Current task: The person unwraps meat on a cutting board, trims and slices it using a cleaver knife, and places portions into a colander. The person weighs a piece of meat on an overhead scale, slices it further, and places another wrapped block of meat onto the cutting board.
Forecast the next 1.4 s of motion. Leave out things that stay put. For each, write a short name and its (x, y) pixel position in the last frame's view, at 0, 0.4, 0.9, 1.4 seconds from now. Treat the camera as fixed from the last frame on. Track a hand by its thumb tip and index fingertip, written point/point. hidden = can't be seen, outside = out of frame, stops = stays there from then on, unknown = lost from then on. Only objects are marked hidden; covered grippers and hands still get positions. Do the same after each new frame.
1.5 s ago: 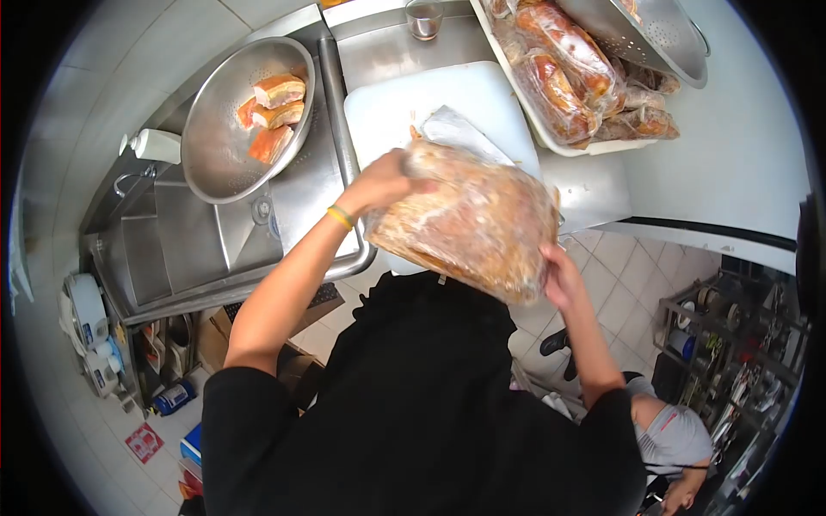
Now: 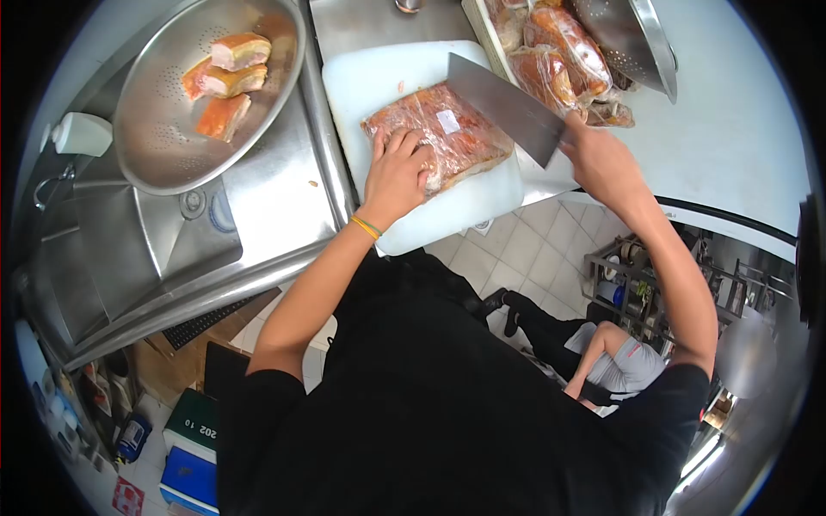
plastic-wrapped slab of meat: (439, 137) (446, 136) (464, 140) (465, 137)
steel cleaver: (514, 112) (560, 259) (537, 268) (465, 213)
left hand: (422, 173)/(430, 153) (452, 135)/(476, 116) (461, 127)/(472, 122) (441, 141)/(461, 128)
right hand: (570, 146)/(573, 126) (591, 292)/(600, 280) (541, 313)/(542, 309) (476, 240)/(473, 241)

